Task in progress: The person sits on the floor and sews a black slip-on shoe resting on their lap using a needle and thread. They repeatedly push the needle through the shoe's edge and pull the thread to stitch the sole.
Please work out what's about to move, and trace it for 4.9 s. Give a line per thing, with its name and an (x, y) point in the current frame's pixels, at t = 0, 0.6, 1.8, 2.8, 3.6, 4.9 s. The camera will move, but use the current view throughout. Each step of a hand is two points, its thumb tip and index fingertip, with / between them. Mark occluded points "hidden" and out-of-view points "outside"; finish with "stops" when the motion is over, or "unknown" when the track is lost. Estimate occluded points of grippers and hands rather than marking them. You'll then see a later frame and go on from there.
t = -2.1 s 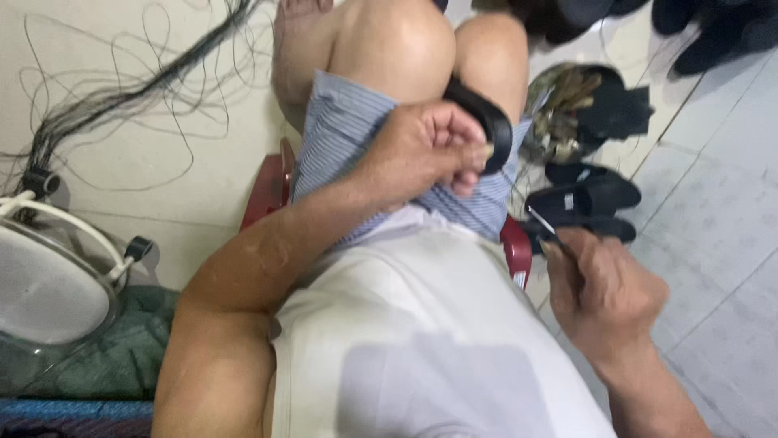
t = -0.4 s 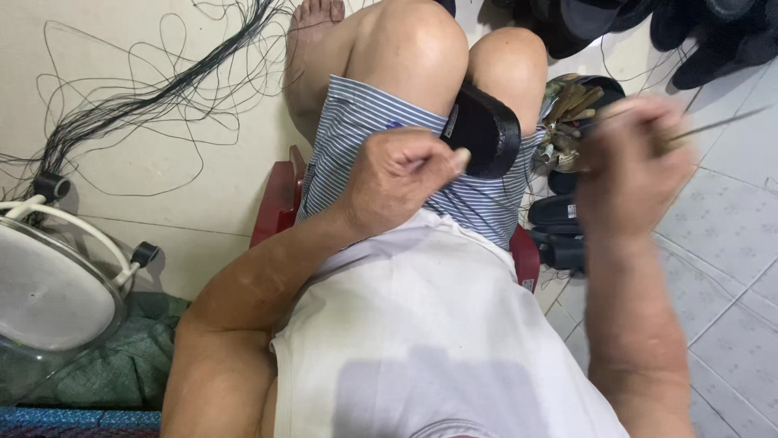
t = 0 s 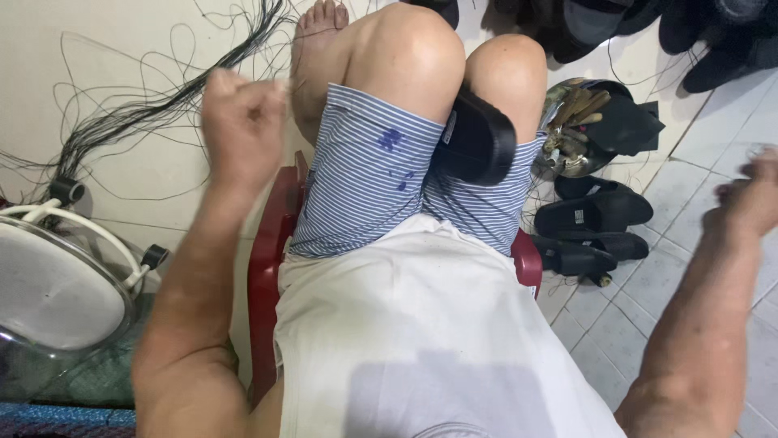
black slip-on shoe: (474, 139) (474, 139) (479, 214) (474, 205) (480, 194) (466, 219)
wooden-handled stitching awl: (649, 149) (601, 161) (571, 293) (509, 257) (502, 235) (526, 320)
strand of black thread: (365, 122) (523, 158) (536, 256) hidden hidden (489, 271)
left hand: (294, 89)/(288, 72) (449, 110)/(461, 127) (498, 278)/(508, 262) (479, 248)/(475, 221) (484, 241)/(485, 209) (470, 229)/(473, 210)
right hand: (759, 157)/(761, 156) (567, 164)/(546, 165) (522, 256)/(520, 268) (508, 258)/(507, 256) (505, 234)/(500, 237) (503, 307)/(514, 290)

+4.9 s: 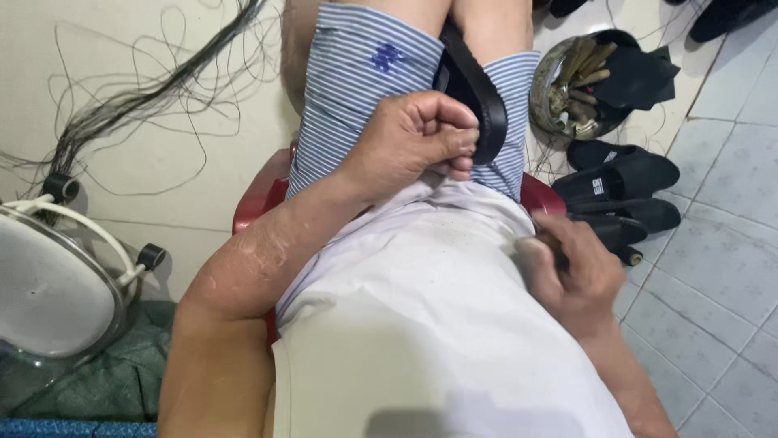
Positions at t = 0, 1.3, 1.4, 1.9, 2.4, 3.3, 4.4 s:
wooden-handled stitching awl: (551, 247) (556, 213) (557, 213) (559, 168) (732, 105) (579, 136) (520, 165)
strand of black thread: (501, 192) (495, 183) (493, 179) (469, 168) (528, 125) (503, 149) (481, 35)
left hand: (474, 136)/(475, 121) (475, 141)/(477, 154) (472, 135)/(472, 150) (457, 176)/(456, 183) (343, 81)/(330, 118) (454, 69)/(449, 102) (477, 170)/(470, 119)
right hand: (522, 237)/(532, 216) (513, 230)/(516, 233) (522, 235)/(519, 236) (501, 193)/(486, 160) (746, 74)/(748, 94) (536, 146)/(531, 171) (526, 171)/(514, 159)

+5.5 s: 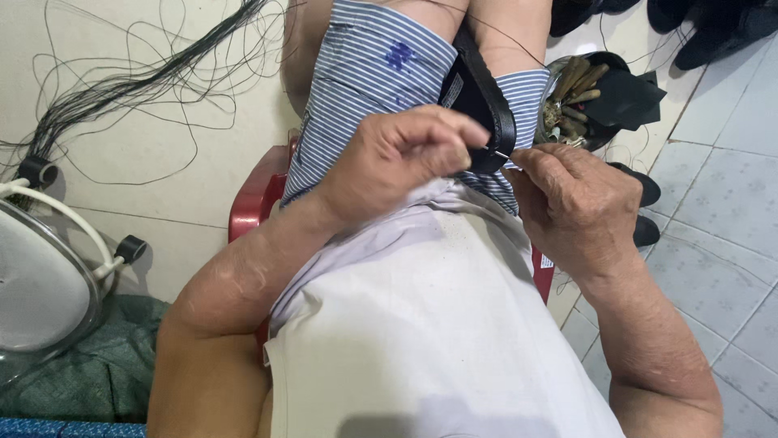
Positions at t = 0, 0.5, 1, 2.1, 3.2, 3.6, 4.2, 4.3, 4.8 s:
black slip-on shoe: (478, 102) (478, 102) (478, 102) (478, 102) (478, 102) (478, 102) (497, 67) (498, 67) (496, 84)
wooden-handled stitching awl: (518, 163) (515, 165) (544, 231) (563, 157) (597, 151) (574, 169) (567, 150) (563, 151) (609, 176)
strand of black thread: (474, 144) (475, 153) (502, 187) (489, 155) (527, 147) (499, 156) (502, 102) (501, 105) (536, 158)
left hand: (466, 152)/(471, 155) (470, 161)/(473, 154) (465, 130)/(465, 109) (476, 168)/(470, 176) (447, 116)/(461, 139) (468, 85)/(459, 117) (504, 89)/(498, 116) (500, 93)/(497, 118) (453, 114)/(455, 123)
right hand: (520, 154)/(519, 158) (507, 167)/(511, 163) (509, 218)/(532, 187) (516, 144)/(517, 141) (571, 151)/(552, 144) (514, 143)/(513, 170) (519, 124)/(523, 159) (519, 123)/(523, 155) (568, 164)/(560, 161)

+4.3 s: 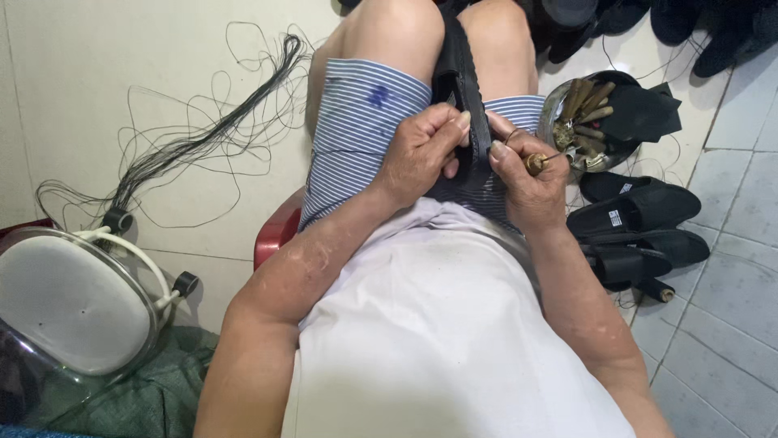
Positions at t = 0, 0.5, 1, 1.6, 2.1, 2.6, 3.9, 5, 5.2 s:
black slip-on shoe: (462, 95) (448, 108) stops
wooden-handled stitching awl: (539, 162) (573, 178) (501, 177) (510, 169) (483, 153) (498, 163) (494, 169) (531, 246) (525, 219)
strand of black thread: (474, 127) (501, 168) hidden hidden hidden (442, 146) (424, 141) (492, 192) (495, 184)
left hand: (467, 116)/(469, 138) (418, 137)/(422, 145) (419, 154)/(402, 107) (480, 169)/(469, 127) (472, 165)/(465, 120) (430, 147)/(444, 137) (412, 144)/(428, 148) (444, 143)/(448, 122) (430, 153)/(436, 137)
right hand: (493, 141)/(503, 169) (530, 171)/(530, 170) (498, 187)/(498, 170) (525, 168)/(504, 163) (484, 152)/(481, 157) (495, 162)/(499, 161) (494, 172)/(493, 165) (504, 239)/(520, 216) (487, 202)/(509, 179)

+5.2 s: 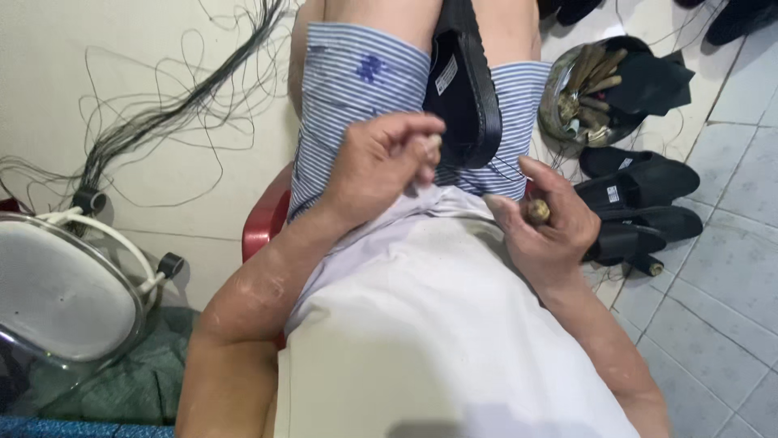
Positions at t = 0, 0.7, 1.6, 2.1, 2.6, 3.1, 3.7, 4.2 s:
wooden-handled stitching awl: (536, 211) (613, 206) (546, 161) (748, 118) (571, 135) (569, 167) (509, 158) (520, 156)
strand of black thread: (506, 173) (516, 174) (470, 154) (538, 137) (507, 147) (500, 160) hidden hidden
left hand: (436, 139)/(442, 120) (457, 153)/(449, 160) (453, 156)/(449, 166) (248, 66)/(251, 86) (405, 105)/(424, 127) (482, 133)/(478, 138) (420, 141)/(399, 94) (479, 161)/(468, 119)
right hand: (495, 191)/(520, 166) (548, 209)/(538, 198) (502, 135)/(500, 141) (752, 109)/(742, 121) (549, 140)/(524, 133) (515, 162)/(522, 185) (508, 169)/(504, 153) (528, 160)/(514, 154)

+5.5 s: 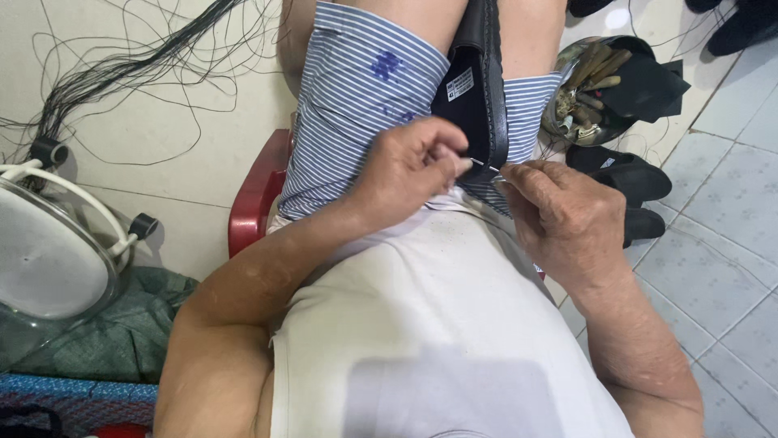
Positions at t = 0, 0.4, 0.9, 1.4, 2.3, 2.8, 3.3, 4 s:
wooden-handled stitching awl: (508, 175) (553, 252) (535, 228) (580, 184) (630, 175) (599, 182) (555, 192) (515, 171)
strand of black thread: (469, 162) (506, 192) (487, 197) (482, 182) (538, 163) (509, 162) (511, 169) hidden
left hand: (458, 164)/(465, 144) (470, 154)/(472, 134) (472, 154)/(475, 162) (458, 181)/(453, 186) (399, 144)/(383, 73) (468, 106)/(471, 127) (420, 155)/(422, 168) (479, 171)/(475, 131)
right hand: (512, 174)/(506, 173) (539, 235)/(533, 224) (483, 232)/(492, 236) (518, 204)/(504, 178) (594, 152)/(592, 153) (542, 158)/(532, 179) (529, 188)/(522, 170) (519, 178)/(511, 168)

